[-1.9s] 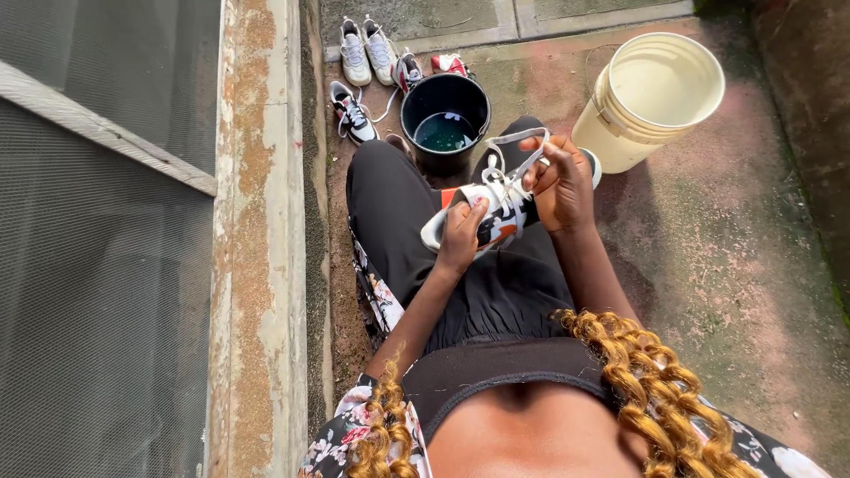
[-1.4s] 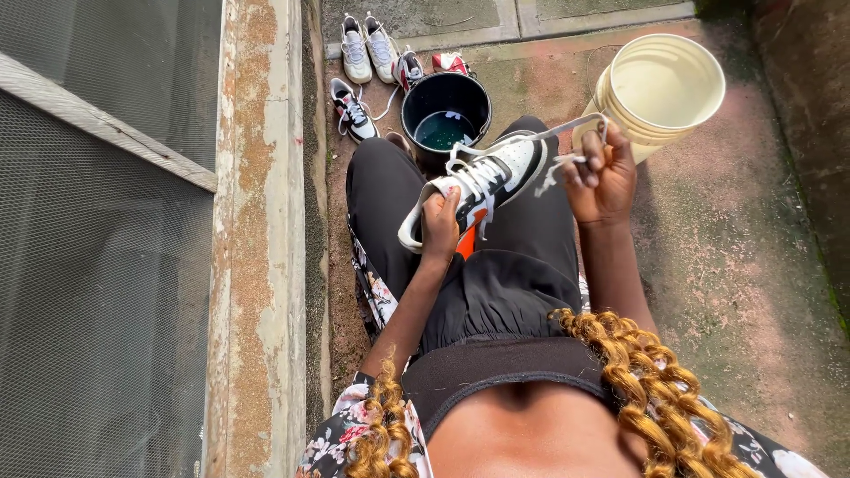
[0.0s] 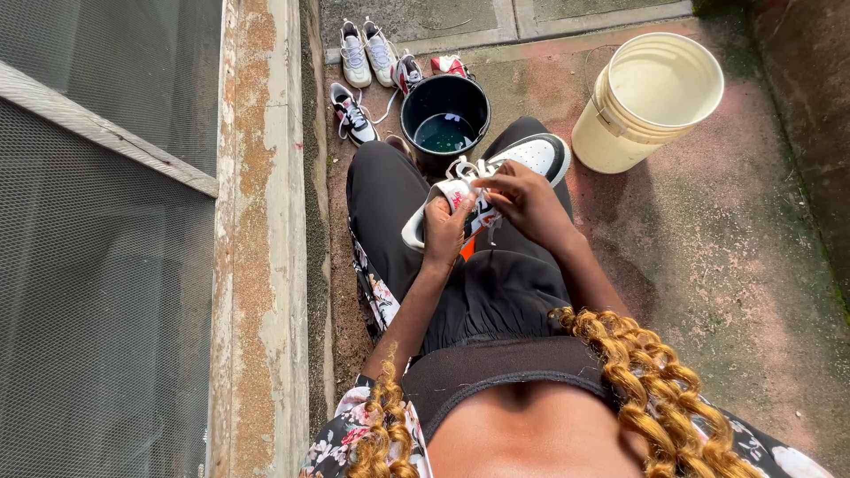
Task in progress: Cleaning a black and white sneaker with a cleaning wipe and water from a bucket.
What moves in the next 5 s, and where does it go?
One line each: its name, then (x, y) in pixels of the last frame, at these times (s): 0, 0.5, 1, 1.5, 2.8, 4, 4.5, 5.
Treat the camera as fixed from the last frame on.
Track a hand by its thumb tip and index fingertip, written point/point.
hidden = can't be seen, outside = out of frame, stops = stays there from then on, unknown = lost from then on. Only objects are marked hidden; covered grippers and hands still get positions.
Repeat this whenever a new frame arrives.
black and white sneaker with white laces: (487, 190) (487, 189) (485, 187) (484, 177) (468, 174) (477, 173) stops
left hand: (471, 195)/(477, 194) (453, 188)/(472, 201) (457, 188)/(466, 207) (450, 200)/(452, 193) (457, 198)/(467, 195) (459, 200)/(469, 194) (462, 205)/(467, 193) (464, 202)/(475, 205)
right hand: (486, 200)/(475, 182) (487, 196)/(485, 191) (496, 185)/(498, 179) (508, 167)/(519, 132) (635, 144)/(635, 101) (479, 195)/(481, 181) (486, 190)/(491, 190) (478, 195)/(490, 186)

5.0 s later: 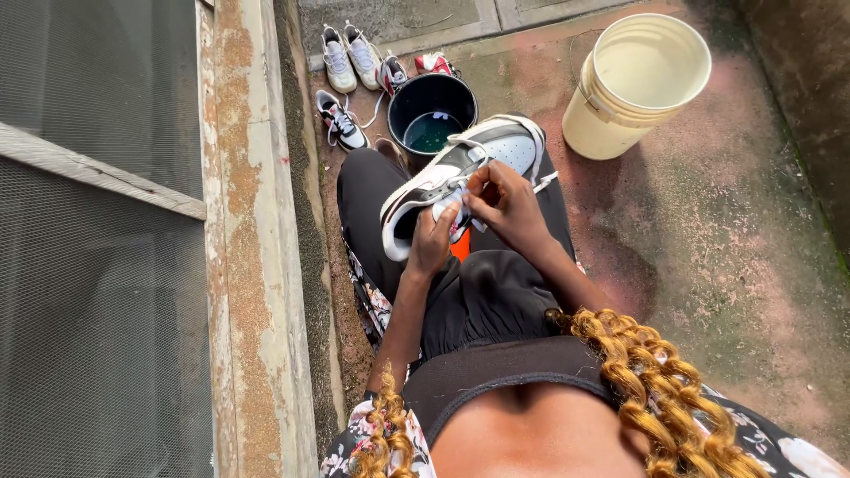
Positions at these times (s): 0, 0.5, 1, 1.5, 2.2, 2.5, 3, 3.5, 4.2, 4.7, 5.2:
left hand: (452, 206)/(464, 207) (462, 205)/(470, 206) (451, 212)/(461, 202) (453, 200)/(470, 202) (466, 203)/(478, 207) (462, 199)/(476, 203) (440, 190)/(459, 186) (451, 196)/(468, 214) (445, 196)/(466, 206) (448, 198)/(462, 200) (454, 200)/(467, 211)
right hand: (465, 199)/(476, 189) (466, 198)/(466, 187) (474, 212)/(482, 202) (467, 222)/(480, 210) (473, 204)/(478, 196) (473, 202)/(474, 202) (473, 219)/(472, 216) (466, 204)/(472, 208) (462, 222)/(460, 213) (467, 244)/(461, 235) (467, 197)/(479, 197)

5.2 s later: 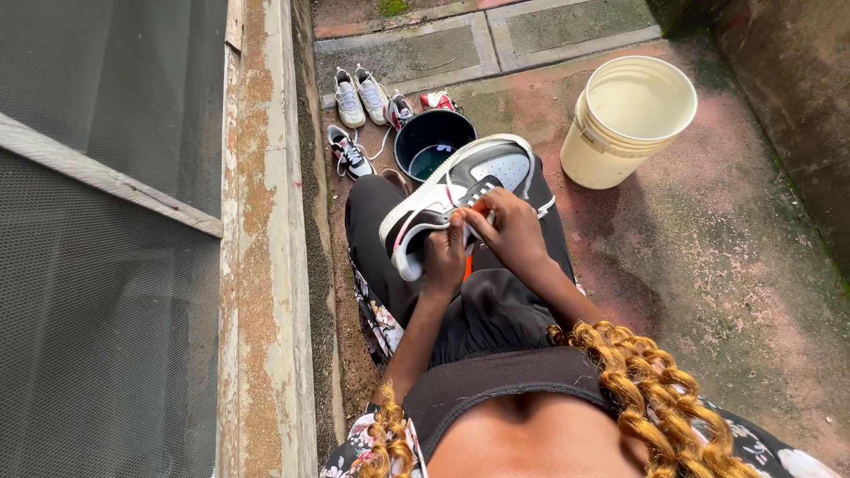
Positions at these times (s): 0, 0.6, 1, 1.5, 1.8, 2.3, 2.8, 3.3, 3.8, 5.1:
black and white sneaker with white laces: (458, 194) (451, 194) (450, 195) (451, 196) (441, 197) (439, 197) (447, 201) stops
left hand: (453, 215)/(467, 227) (455, 222)/(459, 229) (441, 210)/(451, 242) (422, 208)/(431, 205) (418, 206)/(428, 202) (435, 209)/(445, 218) (449, 212)/(454, 227) (458, 215)/(459, 229) (450, 213)/(457, 218) (438, 209)/(451, 226)
right hand: (466, 212)/(477, 212) (467, 221)/(469, 219) (459, 222)/(469, 224) (464, 246)/(470, 245) (467, 238)/(469, 241) (449, 225)/(455, 205) (457, 222)/(463, 215) (465, 215)/(473, 216) (462, 217)/(460, 216) (459, 218)/(458, 221)

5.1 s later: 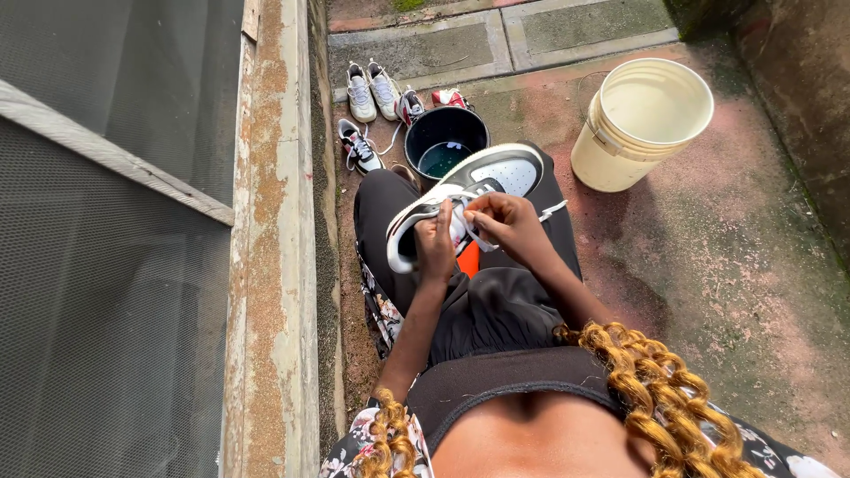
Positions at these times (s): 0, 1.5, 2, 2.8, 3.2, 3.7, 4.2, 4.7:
black and white sneaker with white laces: (464, 200) (462, 206) (456, 200) (465, 204) (470, 207) (463, 206) (465, 204) (476, 213)
left hand: (449, 207)/(461, 224) (443, 209)/(453, 223) (442, 206)/(455, 217) (463, 209)/(462, 237) (456, 212)/(467, 224) (443, 208)/(455, 226) (448, 207)/(456, 225) (467, 212)/(464, 242)
right hand: (470, 217)/(468, 219) (474, 255)/(470, 244) (462, 234)/(470, 231) (468, 220)/(480, 226) (468, 240)/(478, 234) (472, 258)/(478, 246) (464, 222)/(471, 227) (473, 220)/(483, 220)

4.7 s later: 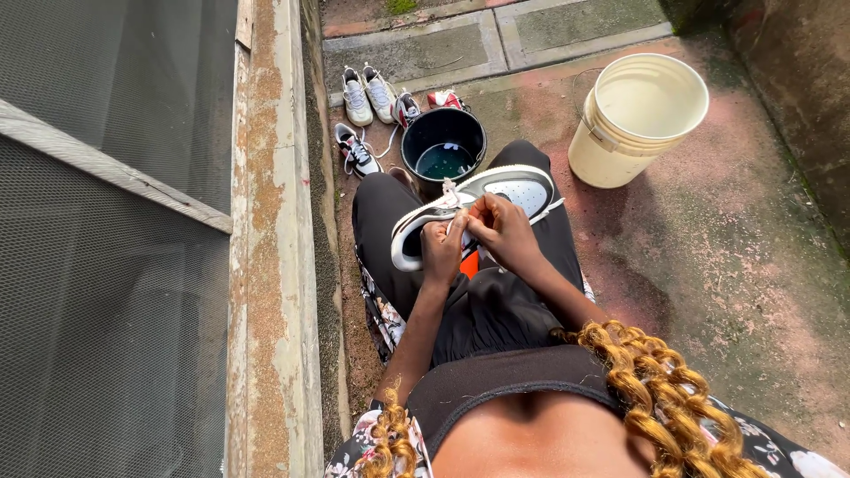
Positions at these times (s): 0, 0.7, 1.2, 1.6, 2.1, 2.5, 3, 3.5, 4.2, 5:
black and white sneaker with white laces: (471, 212) (469, 208) (472, 204) (456, 199) (460, 200) (452, 193) (448, 197) (449, 196) (441, 205) (454, 196)
left hand: (463, 212)/(460, 242) (449, 213)/(457, 206) (441, 212)/(449, 205) (438, 207)/(457, 224) (433, 208)/(445, 208) (405, 202)/(417, 202) (417, 203)/(422, 201) (427, 216)/(430, 221) (434, 217)/(436, 205) (437, 203)/(445, 200)
right hand: (468, 220)/(479, 220) (470, 242)/(475, 239) (475, 244)/(477, 235) (451, 223)/(468, 213) (462, 235)/(453, 231) (467, 224)/(464, 228) (536, 172)/(531, 177) (462, 208)/(474, 191) (579, 110)/(586, 107) (458, 218)/(463, 210)

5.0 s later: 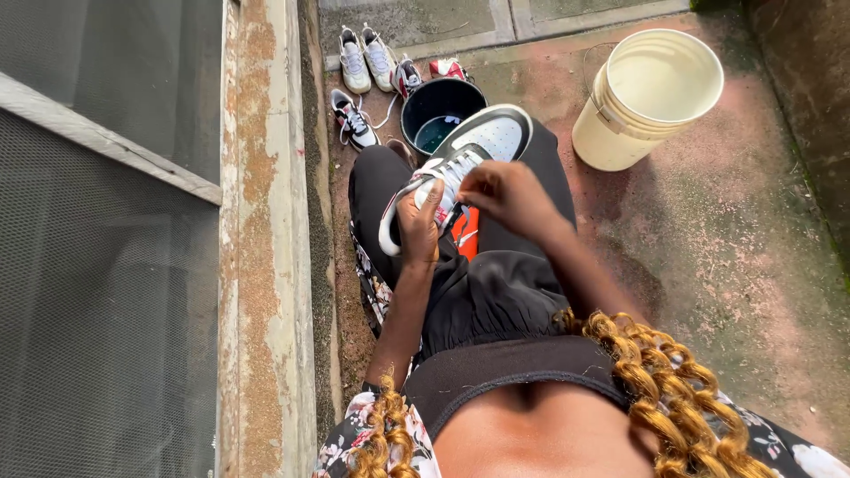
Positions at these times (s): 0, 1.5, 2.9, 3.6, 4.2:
black and white sneaker with white laces: (456, 177) (470, 175) (488, 193) (473, 184) (474, 185)
left hand: (437, 184)/(446, 181) (454, 198)/(459, 191) (472, 210)/(478, 200) (457, 196)/(461, 188) (459, 197)/(468, 199)
right hand: (460, 200)/(465, 193) (465, 199)/(469, 195) (480, 167)/(485, 172) (468, 207)/(475, 202) (464, 208)/(480, 207)

